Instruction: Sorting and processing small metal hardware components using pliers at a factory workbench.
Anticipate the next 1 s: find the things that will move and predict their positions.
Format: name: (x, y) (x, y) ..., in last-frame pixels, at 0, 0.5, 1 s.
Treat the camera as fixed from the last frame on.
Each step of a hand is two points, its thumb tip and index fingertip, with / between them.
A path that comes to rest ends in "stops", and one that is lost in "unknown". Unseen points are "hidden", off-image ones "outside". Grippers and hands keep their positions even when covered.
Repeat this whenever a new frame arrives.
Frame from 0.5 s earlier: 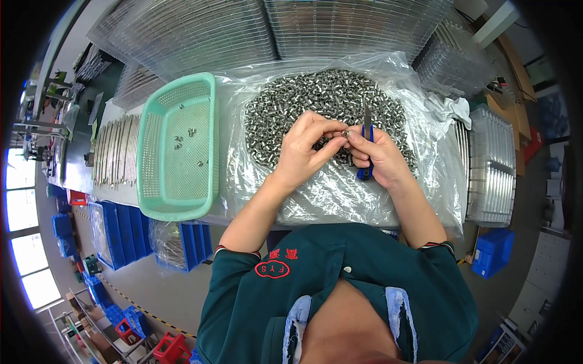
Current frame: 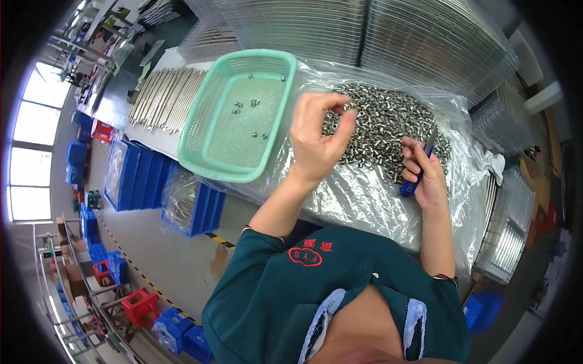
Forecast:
blue utility knife: (418, 166) (426, 153) (429, 162)
small metal fitting: (326, 143) (247, 139) (247, 139)
left hand: (349, 113)/(342, 101) (324, 149)/(319, 146) (391, 150)/(390, 143)
right hand: (417, 145)/(403, 139) (441, 130)/(420, 126) (432, 136)/(419, 131)

